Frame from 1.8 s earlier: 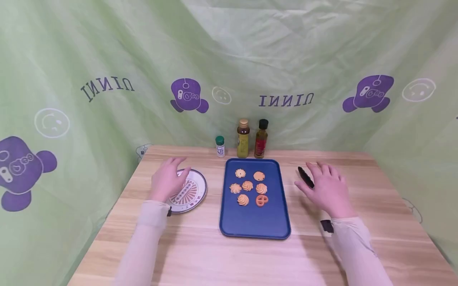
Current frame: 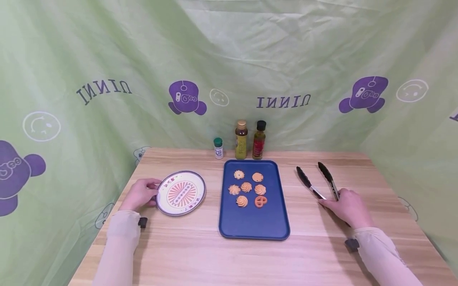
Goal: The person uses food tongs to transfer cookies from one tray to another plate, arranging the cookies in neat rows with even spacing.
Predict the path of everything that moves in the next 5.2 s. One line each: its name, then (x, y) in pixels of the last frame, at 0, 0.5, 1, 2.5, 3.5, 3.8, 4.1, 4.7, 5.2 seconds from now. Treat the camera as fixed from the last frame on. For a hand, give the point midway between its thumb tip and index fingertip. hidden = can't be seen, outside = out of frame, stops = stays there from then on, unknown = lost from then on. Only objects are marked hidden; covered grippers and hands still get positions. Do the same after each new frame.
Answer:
metal tongs with black tips: (326, 188) (324, 187) (316, 182) (266, 181) (263, 182) (261, 181) (255, 179) (228, 183) (206, 187)
flower-shaped butter cookie: (239, 175) (239, 175) (239, 175) (239, 175) (239, 175) (237, 174) (230, 171) (202, 176) (181, 180)
right hand: (331, 203) (332, 198) (322, 190) (270, 185) (267, 186) (265, 186) (259, 184) (231, 188) (209, 192)

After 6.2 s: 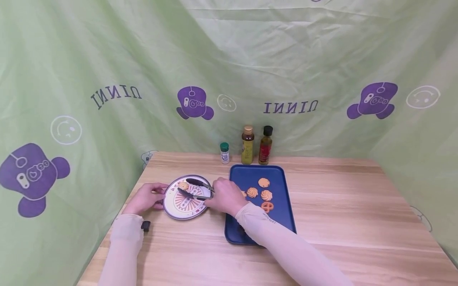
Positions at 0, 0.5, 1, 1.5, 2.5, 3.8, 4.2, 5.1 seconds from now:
metal tongs with black tips: (208, 192) (215, 194) (239, 196) (274, 190) (290, 192) (284, 188) (276, 186) (243, 190)
round ridged butter cookie: (264, 183) (264, 183) (264, 183) (264, 183) (264, 183) (261, 178) (252, 175) (219, 179)
right hand: (209, 200) (218, 200) (245, 201) (279, 196) (295, 199) (289, 195) (280, 192) (247, 194)

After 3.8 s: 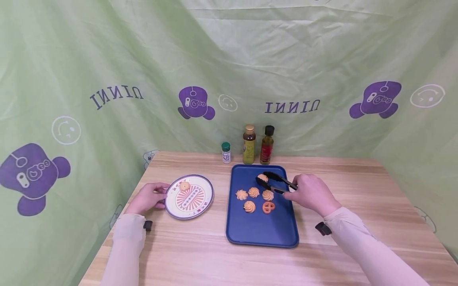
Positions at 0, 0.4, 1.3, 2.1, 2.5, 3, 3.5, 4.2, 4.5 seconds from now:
metal tongs with black tips: (286, 188) (277, 186) (244, 189) (216, 191) (217, 191) (217, 191) (223, 190) (249, 192) (262, 196)
round ridged butter cookie: (263, 178) (254, 175) (220, 179) (196, 184) stops
right hand: (291, 195) (281, 192) (248, 194) (219, 199) (220, 199) (220, 199) (226, 195) (253, 197) (267, 201)

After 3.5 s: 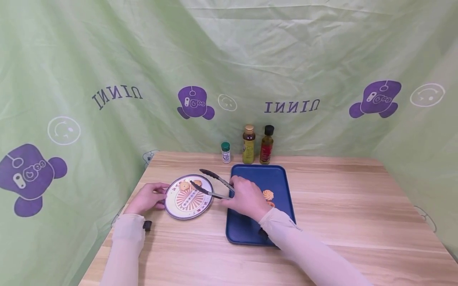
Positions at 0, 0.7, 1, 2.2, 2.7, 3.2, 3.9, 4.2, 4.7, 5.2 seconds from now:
metal tongs with black tips: (223, 190) (249, 192) (262, 196) (267, 203) (265, 202) (265, 201) (264, 200) (264, 200) (248, 196) (213, 198)
star-edged butter cookie: (241, 194) (241, 194) (241, 194) (241, 194) (241, 194) (241, 193) (240, 193) (240, 193) (223, 189) (189, 192)
right hand: (225, 195) (252, 197) (266, 201) (272, 209) (271, 209) (269, 207) (271, 208) (269, 206) (252, 202) (217, 206)

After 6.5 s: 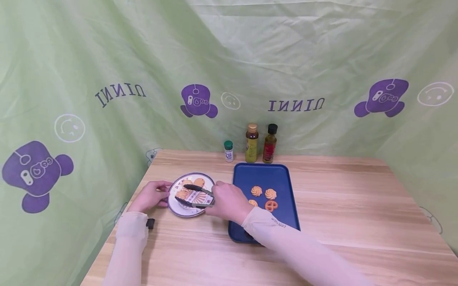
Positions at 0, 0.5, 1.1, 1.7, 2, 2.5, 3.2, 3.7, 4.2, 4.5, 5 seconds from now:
metal tongs with black tips: (208, 199) (225, 202) (262, 204) (283, 203) (284, 203) (284, 201) (284, 201) (273, 199) (250, 196) (238, 197) (223, 200)
swirled butter cookie: (256, 191) (256, 191) (256, 191) (256, 191) (256, 191) (257, 190) (257, 189) (245, 187) (223, 186) (211, 187) (197, 192)
right hand: (211, 206) (230, 208) (267, 209) (289, 209) (289, 209) (289, 208) (288, 207) (276, 205) (253, 202) (240, 201) (224, 206)

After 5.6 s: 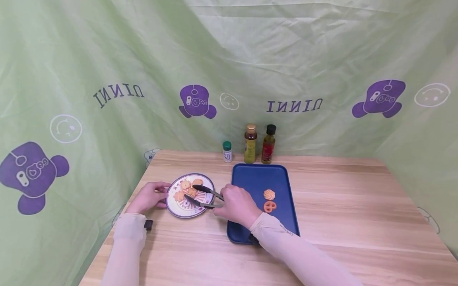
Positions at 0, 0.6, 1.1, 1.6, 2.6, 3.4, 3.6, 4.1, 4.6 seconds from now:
metal tongs with black tips: (216, 201) (221, 201) (236, 207) (262, 213) (297, 211) (294, 208) (293, 208) (292, 207) (279, 201)
swirled butter cookie: (269, 195) (269, 195) (269, 195) (269, 195) (269, 195) (270, 193) (269, 192) (268, 192) (254, 186)
right hand: (219, 208) (224, 207) (240, 212) (265, 216) (302, 218) (299, 215) (298, 215) (297, 215) (283, 207)

